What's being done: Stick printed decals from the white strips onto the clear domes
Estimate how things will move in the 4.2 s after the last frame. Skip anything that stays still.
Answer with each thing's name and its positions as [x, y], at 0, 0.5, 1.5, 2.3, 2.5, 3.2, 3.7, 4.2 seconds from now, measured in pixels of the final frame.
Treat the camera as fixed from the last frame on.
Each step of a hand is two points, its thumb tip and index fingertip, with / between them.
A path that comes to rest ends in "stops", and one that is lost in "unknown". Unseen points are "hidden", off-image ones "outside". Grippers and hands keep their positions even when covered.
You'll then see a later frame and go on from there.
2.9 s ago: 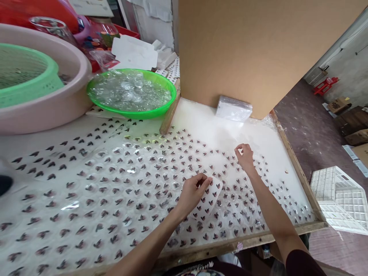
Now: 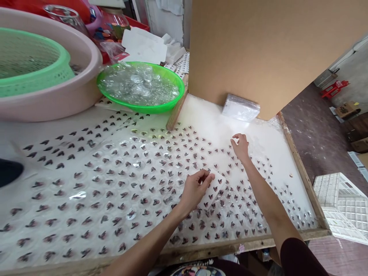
left hand: [213, 175]/[209, 184] [213, 174]/[209, 183] [209, 170]/[205, 181] [208, 170]/[208, 177] [208, 170]/[207, 177] [212, 173]/[207, 182] stops
right hand: [232, 141]/[232, 138] [229, 141]/[228, 141] [223, 148]/[223, 146] [219, 172]/[219, 174] [217, 172]/[216, 169] [220, 167]/[227, 157] [244, 149]/[250, 143] [244, 145]/[245, 143]

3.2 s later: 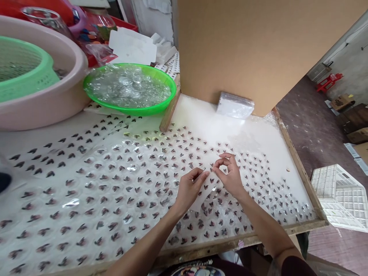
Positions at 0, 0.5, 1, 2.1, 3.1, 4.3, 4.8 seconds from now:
right hand: [215, 166]/[222, 156] [240, 147]/[246, 141] [240, 143]/[240, 140] [209, 178]/[211, 174] [209, 168]/[214, 155] [238, 133]/[238, 131] [236, 136]/[236, 137]

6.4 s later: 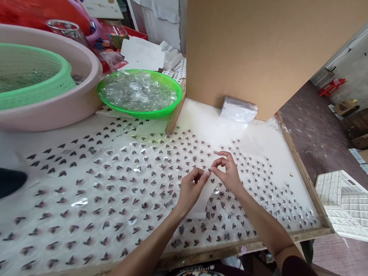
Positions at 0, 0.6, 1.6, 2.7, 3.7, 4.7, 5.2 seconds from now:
white decal strip: [202, 197] [202, 197] [202, 198] [200, 204] [202, 205] stops
right hand: [211, 168]/[217, 155] [244, 144]/[250, 138] [247, 150]/[246, 152] [219, 177]/[219, 179] [253, 150]/[259, 145] [259, 153]/[258, 155] [250, 156]/[248, 157]

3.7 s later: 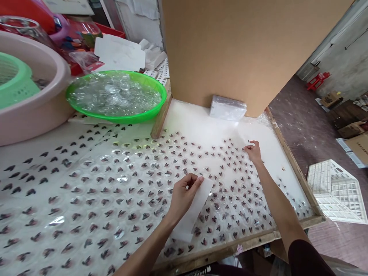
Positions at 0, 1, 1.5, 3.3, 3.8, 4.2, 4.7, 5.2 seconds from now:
white decal strip: hidden hidden hidden [63, 162] [56, 164] [27, 160] [224, 238] [218, 264]
left hand: [202, 178]/[197, 188] [202, 177]/[197, 187] [199, 177]/[197, 184] [60, 174]/[40, 170] [67, 174]/[41, 175] [6, 161]/outside [228, 275]/[225, 227] [226, 225]/[214, 237]
right hand: [245, 148]/[250, 143] [251, 151]/[250, 152] [241, 155]/[240, 156] unknown

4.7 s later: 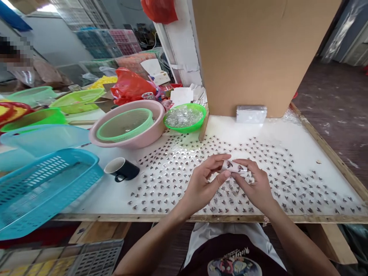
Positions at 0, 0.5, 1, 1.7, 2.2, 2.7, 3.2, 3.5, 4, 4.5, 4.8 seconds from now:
white decal strip: [232, 167] [237, 196] [234, 193] [234, 183] [232, 180] [231, 181] [231, 181] [231, 181] [231, 181] [230, 180] [228, 168]
left hand: [230, 172]/[231, 158] [239, 174]/[234, 183] [240, 170]/[231, 179] [237, 169]/[229, 175] [235, 166]/[228, 174] [234, 167]/[228, 175] [233, 166]/[228, 174] [234, 166]/[227, 174] [233, 165]/[227, 173] [232, 163]/[226, 172] [227, 156]/[225, 167]
right hand: [232, 173]/[231, 161] [247, 175]/[246, 175] [252, 166]/[252, 169] [280, 136]/[287, 133] [279, 141]/[282, 137] [278, 144]/[281, 139] [280, 145]/[279, 140] [282, 145]/[284, 138] [281, 139]/[280, 140] [279, 139]/[282, 137] [246, 149]/[245, 147]

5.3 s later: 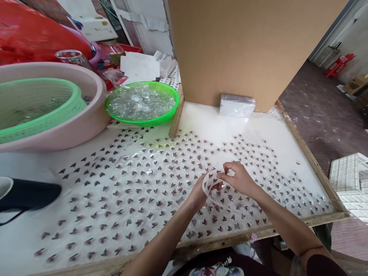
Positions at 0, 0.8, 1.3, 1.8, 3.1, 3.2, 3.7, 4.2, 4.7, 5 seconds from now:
white decal strip: [212, 184] [208, 210] [212, 208] [210, 205] [212, 196] [212, 196] [212, 195] [212, 195] [216, 197] [219, 199]
left hand: [217, 172]/[219, 177] [215, 172]/[208, 182] [218, 173]/[213, 182] [217, 173]/[209, 184] [216, 172]/[212, 182] [216, 172]/[211, 182] [216, 172]/[212, 182] [216, 171]/[211, 182] [216, 171]/[214, 179] [216, 172]/[215, 179]
right hand: [215, 174]/[226, 178] [227, 167]/[229, 169] [219, 172]/[223, 159] [222, 170]/[227, 161] [260, 140]/[262, 132] [262, 138]/[263, 132] [261, 137]/[260, 137] [263, 137]/[261, 139] [222, 173]/[224, 173] [222, 173]/[223, 177]

